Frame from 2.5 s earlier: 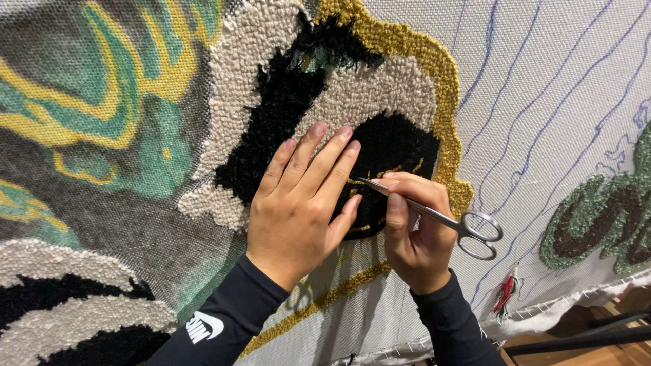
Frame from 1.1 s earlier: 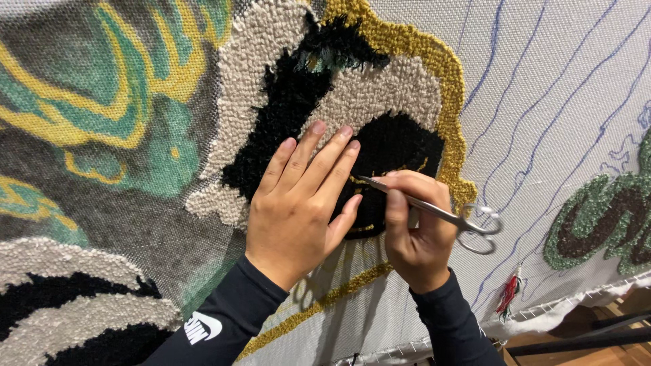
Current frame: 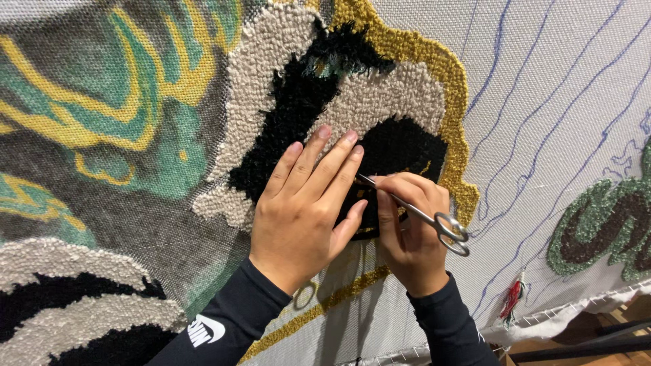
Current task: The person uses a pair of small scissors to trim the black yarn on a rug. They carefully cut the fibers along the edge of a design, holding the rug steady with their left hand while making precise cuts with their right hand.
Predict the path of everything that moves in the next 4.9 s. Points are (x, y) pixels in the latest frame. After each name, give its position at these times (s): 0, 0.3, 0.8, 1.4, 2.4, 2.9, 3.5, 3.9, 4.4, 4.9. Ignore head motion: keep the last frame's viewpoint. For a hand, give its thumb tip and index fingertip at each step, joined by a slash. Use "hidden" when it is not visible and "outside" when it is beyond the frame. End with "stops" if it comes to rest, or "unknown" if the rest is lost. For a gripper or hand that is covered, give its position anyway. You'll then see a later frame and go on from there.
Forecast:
small silver scissors: (427, 218) (455, 219) (436, 216) (426, 215) (433, 213) (437, 213) (443, 214) (444, 217) (486, 199) (514, 169)
left hand: (360, 203)/(358, 149) (359, 201)/(357, 147) (360, 200)/(356, 146) (359, 200)/(354, 145) (358, 200)/(354, 145) (358, 199)/(354, 145) (358, 201)/(354, 145) (359, 203)/(355, 147) (363, 202)/(357, 146) (382, 235)/(380, 180)
right hand: (379, 191)/(380, 181) (398, 196)/(400, 187) (386, 191)/(384, 182) (378, 190)/(378, 179) (381, 188)/(379, 180) (386, 190)/(384, 181) (389, 191)/(390, 179) (390, 192)/(391, 183) (432, 185)/(424, 177) (485, 162)/(463, 155)

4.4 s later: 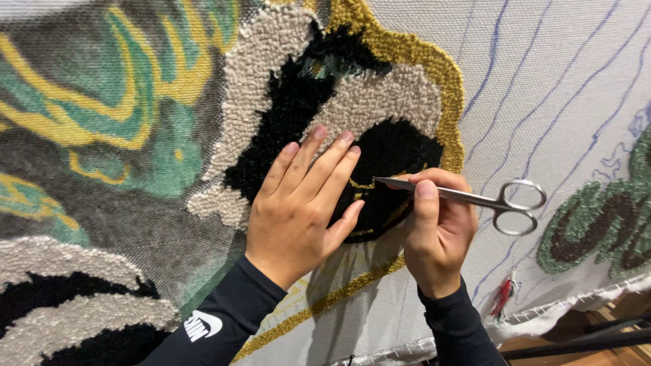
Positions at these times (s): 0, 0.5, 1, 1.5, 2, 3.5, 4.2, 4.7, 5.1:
small silver scissors: (476, 199) (501, 171) (513, 174) (521, 170) (531, 181) (450, 207) (433, 208) (446, 212) (456, 215)
left hand: (359, 202)/(354, 148) (377, 234)/(376, 180) (383, 238)/(367, 173) (391, 228)/(365, 167) (380, 213)/(354, 157) stops
right hand: (425, 186)/(417, 178) (475, 165)/(454, 157) (489, 167)/(472, 161) (504, 167)/(495, 157) (501, 178)/(485, 164) (398, 185)/(402, 175) (390, 188)/(389, 177) (398, 186)/(400, 180) (405, 188)/(405, 179)

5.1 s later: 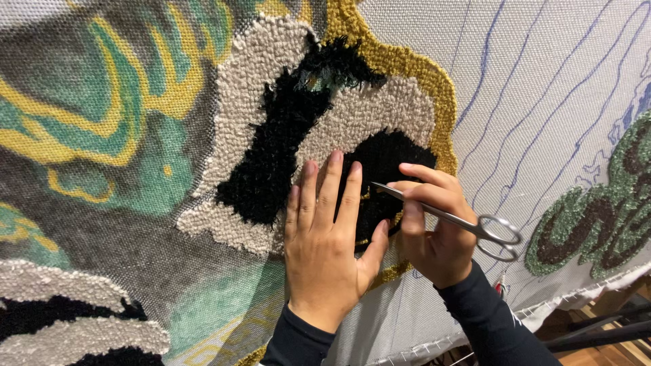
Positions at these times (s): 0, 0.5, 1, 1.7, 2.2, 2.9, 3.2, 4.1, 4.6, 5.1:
small silver scissors: (461, 223) (490, 222) (479, 199) (483, 192) (462, 187) (484, 192) (471, 191) (472, 186) (481, 192) (465, 189)
left hand: (383, 224)/(355, 164) (389, 221)/(358, 165) (399, 218)/(354, 166) (403, 218)/(387, 162) (397, 217)/(385, 163) (398, 217)/(383, 164) (394, 223)/(383, 166) (398, 216)/(382, 163) (398, 218)/(378, 163) (393, 225)/(378, 164)
right hand: (409, 195)/(410, 188) (433, 191)/(437, 184) (423, 174)/(425, 165) (425, 170)/(427, 161) (407, 166)/(405, 157) (428, 168)/(428, 158) (417, 168)/(418, 161) (419, 163)/(416, 155) (427, 169)/(424, 159) (413, 167)/(411, 159)

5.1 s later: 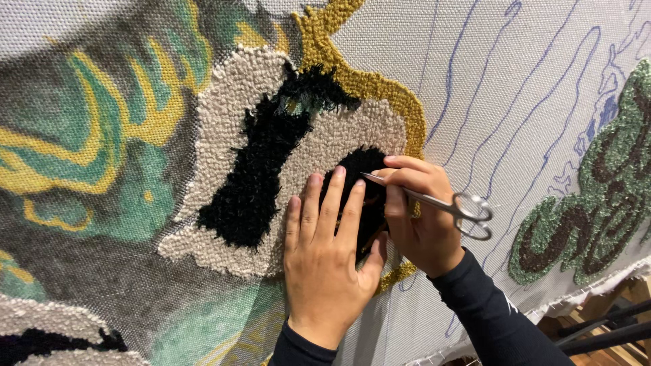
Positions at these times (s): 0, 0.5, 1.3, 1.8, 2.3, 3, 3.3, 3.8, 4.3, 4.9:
small silver scissors: (441, 204) (450, 206) (451, 202) (455, 202) (449, 204) (444, 201) (456, 207) (437, 203) (454, 196) (458, 205)
right hand: (393, 186)/(390, 178) (396, 182)/(395, 175) (400, 180)/(396, 173) (403, 184)/(399, 176) (400, 185)/(396, 177) (392, 178)/(389, 172) (404, 185)/(405, 178) (387, 183)/(386, 176) (402, 183)/(397, 173) (404, 185)/(400, 177)

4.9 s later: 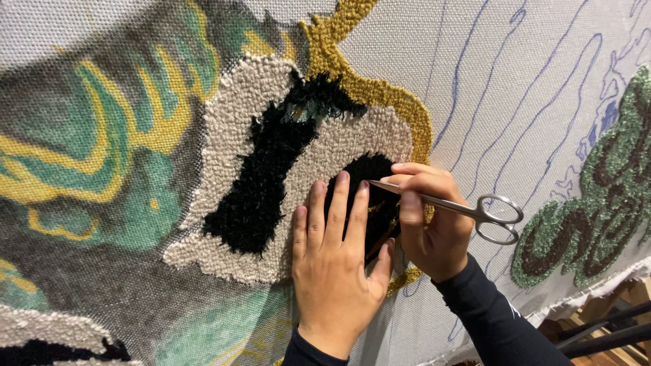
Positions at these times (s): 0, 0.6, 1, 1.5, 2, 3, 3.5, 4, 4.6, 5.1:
small silver scissors: (461, 209) (462, 207) (446, 205) (464, 205) (432, 201) (454, 206) (460, 208) (459, 208) (460, 207) (435, 206)
right hand: (408, 190)/(404, 182) (414, 189)/(408, 182) (396, 183)/(391, 178) (414, 189)/(408, 181) (386, 184)/(384, 177) (403, 189)/(401, 183) (405, 188)/(404, 183) (404, 188)/(403, 183) (405, 190)/(405, 184) (389, 190)/(386, 184)

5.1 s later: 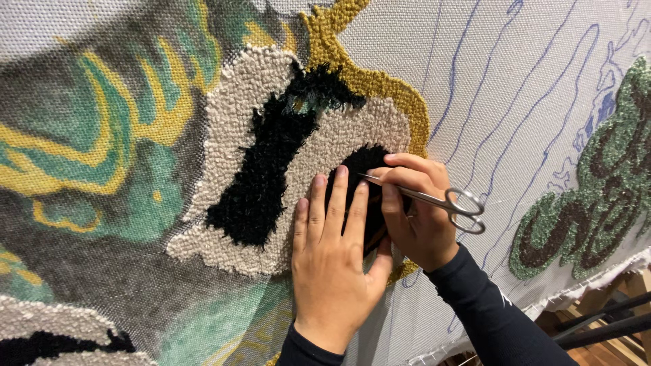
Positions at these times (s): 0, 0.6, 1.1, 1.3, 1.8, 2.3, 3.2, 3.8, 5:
small silver scissors: (434, 200) (458, 206) (451, 206) (436, 206) (435, 203) (459, 207) (470, 204) (458, 196) (436, 182)
right hand: (389, 184)/(385, 178) (405, 184)/(402, 180) (399, 185)/(397, 181) (390, 187)/(389, 181) (386, 182)/(385, 175) (406, 184)/(406, 176) (413, 178)/(414, 170) (402, 171)/(402, 162) (385, 161)/(387, 155)

